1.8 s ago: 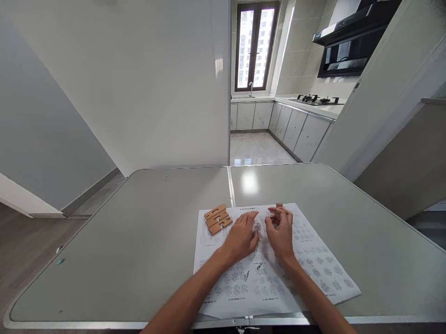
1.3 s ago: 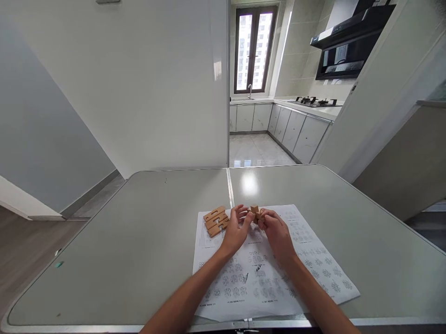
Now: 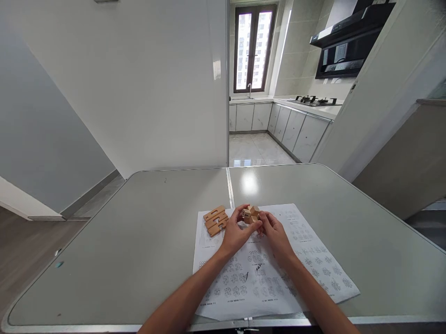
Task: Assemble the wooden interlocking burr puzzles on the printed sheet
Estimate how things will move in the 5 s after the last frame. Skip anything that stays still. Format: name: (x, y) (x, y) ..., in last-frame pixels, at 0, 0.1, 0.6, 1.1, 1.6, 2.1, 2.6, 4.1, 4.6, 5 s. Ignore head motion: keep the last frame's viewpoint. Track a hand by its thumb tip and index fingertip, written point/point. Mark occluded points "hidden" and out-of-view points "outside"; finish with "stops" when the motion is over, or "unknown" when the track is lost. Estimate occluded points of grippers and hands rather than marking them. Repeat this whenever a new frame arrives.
light wooden burr puzzle pieces: (251, 214) (251, 214) (247, 213) (246, 214) (245, 214) (246, 214) (240, 213) (252, 220) (248, 217) (247, 216)
left hand: (259, 222)/(251, 206) (261, 223)/(251, 206) (255, 217)/(247, 206) (255, 218)/(247, 206) (259, 221)/(249, 208) (250, 212)/(253, 211) (242, 207)/(248, 214) (256, 223)/(250, 208) (243, 215)/(243, 207) (242, 220)/(245, 211)
right hand: (261, 212)/(256, 220) (261, 212)/(256, 220) (254, 217)/(251, 213) (253, 218)/(249, 215) (253, 220)/(251, 211) (252, 218)/(251, 209) (257, 214)/(255, 212) (258, 217)/(254, 219) (256, 219)/(256, 221) (254, 220)/(255, 220)

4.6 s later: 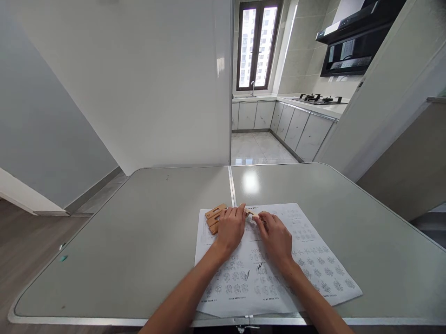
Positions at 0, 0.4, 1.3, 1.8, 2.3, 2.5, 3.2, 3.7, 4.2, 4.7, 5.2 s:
light wooden burr puzzle pieces: (249, 215) (249, 214) (243, 213) (241, 213) (244, 214) (244, 214) (246, 216) (248, 217) (247, 216) (233, 211) (233, 211)
left hand: (244, 213)/(245, 205) (244, 218)/(247, 209) (243, 220)/(243, 209) (243, 220)/(242, 212) (245, 220)/(244, 215) (246, 220)/(245, 216) (245, 221)/(245, 216) (244, 221)/(243, 212) (242, 220)/(244, 210) (252, 225)/(262, 220) (257, 227)/(267, 222)
right hand: (258, 217)/(257, 219) (256, 218)/(257, 218) (252, 222)/(250, 219) (252, 222)/(254, 222) (254, 221)/(259, 224) (254, 221)/(258, 222) (255, 223)/(253, 216) (254, 225)/(250, 213) (251, 228)/(248, 211) (252, 234)/(245, 224) (257, 232)/(249, 227)

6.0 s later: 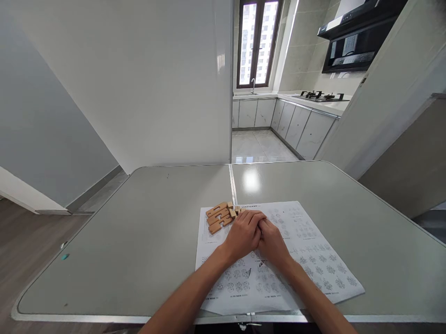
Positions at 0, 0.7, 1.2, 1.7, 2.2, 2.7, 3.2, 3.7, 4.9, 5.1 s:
left hand: (258, 226)/(269, 220) (258, 226)/(268, 219) (258, 227)/(268, 220) (258, 227)/(268, 220) (258, 227)/(268, 220) (258, 226)/(268, 219) (257, 226)/(268, 219) (245, 223)/(254, 214) (222, 226)/(217, 208) (223, 226)/(217, 209)

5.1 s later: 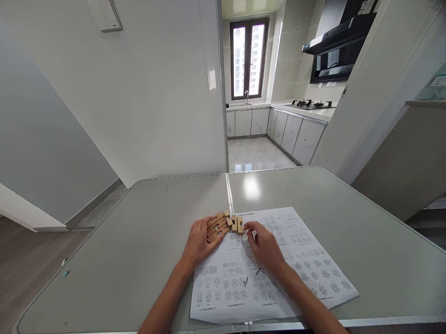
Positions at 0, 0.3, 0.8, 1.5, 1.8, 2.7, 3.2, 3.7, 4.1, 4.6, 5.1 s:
brown slotted wooden plank: (216, 217) (216, 217) (216, 218) (223, 248) (235, 260) (230, 263) (232, 264) (220, 259) (233, 260) (235, 257) (240, 265)
brown notched wooden plank: (217, 225) (217, 224) (217, 225) (229, 255) (244, 266) (238, 271) stops
brown notched wooden plank: (218, 234) (219, 234) (219, 233) (228, 268) (242, 282) (242, 294) (242, 298) (248, 282) (245, 270) (254, 269) (259, 271)
left hand: (221, 236)/(214, 219) (221, 235)/(215, 219) (221, 234)/(217, 219) (224, 271)/(225, 247) (237, 290)/(238, 260) (225, 271)/(227, 263) (223, 270)/(224, 262) (213, 264)/(212, 260) (220, 268)/(220, 263) (225, 270)/(221, 258) (235, 283)/(234, 273)
right hand: (250, 232)/(245, 231) (251, 232)/(245, 231) (250, 232)/(246, 231) (252, 235)/(245, 234) (258, 268)/(250, 262) (251, 301)/(246, 280) (247, 308)/(248, 295) (251, 288)/(255, 301) (251, 275)/(244, 287) (259, 277)/(249, 286) (262, 278)/(252, 290)

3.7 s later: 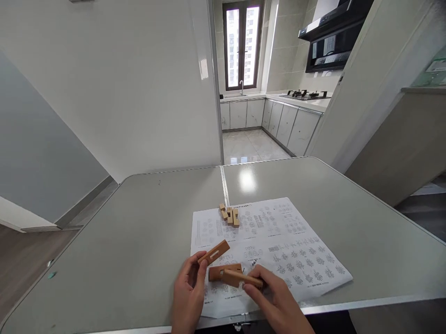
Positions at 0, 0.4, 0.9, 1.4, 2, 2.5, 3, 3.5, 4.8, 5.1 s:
brown slotted wooden plank: (214, 254) (227, 254) (229, 252) (234, 259) (229, 264) (237, 267) (240, 268) (239, 270) (260, 256) (262, 252)
brown notched wooden plank: (242, 278) (238, 266) (245, 266) (248, 268) (243, 274) (249, 280) (250, 280) (248, 281) (262, 259) (264, 257)
left hand: (207, 260)/(206, 255) (213, 263)/(214, 258) (218, 265)/(215, 253) (229, 277)/(229, 267) (228, 280)/(229, 257) (233, 285)/(240, 258) (235, 289)/(244, 258) (237, 290)/(246, 260) (220, 275)/(220, 260) (221, 275)/(221, 270)
right hand: (246, 281)/(250, 294) (245, 269)/(238, 281) (253, 270)/(244, 279) (257, 271)/(247, 283) (252, 280)/(240, 287) (253, 284)/(247, 301) (253, 283)/(246, 303) (250, 285)/(249, 308) (267, 261)/(258, 270) (270, 259)/(259, 263)

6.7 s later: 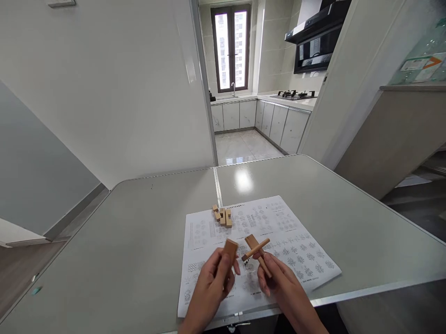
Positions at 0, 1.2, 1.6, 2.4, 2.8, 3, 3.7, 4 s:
brown slotted wooden plank: (256, 250) hidden hidden hidden (269, 260) stops
brown notched wooden plank: (227, 259) (263, 252) (263, 252) (266, 254) (268, 255) (268, 254) (272, 254) (272, 254)
brown notched wooden plank: (259, 255) (270, 257) (269, 259) (272, 262) (272, 264) stops
left hand: (230, 252)/(235, 263) (251, 247)/(252, 245) (252, 249)/(252, 245) (256, 250)/(250, 233) (260, 256)/(254, 233) (261, 256)/(252, 234) (262, 256)/(261, 272) (263, 258)/(260, 275)
right hand: (265, 254)/(253, 261) (271, 254)/(283, 280) (270, 256)/(282, 281) (279, 248)/(279, 283) (281, 249)/(279, 284) (280, 247)/(279, 284) (277, 253)/(275, 284) (277, 255)/(279, 286)

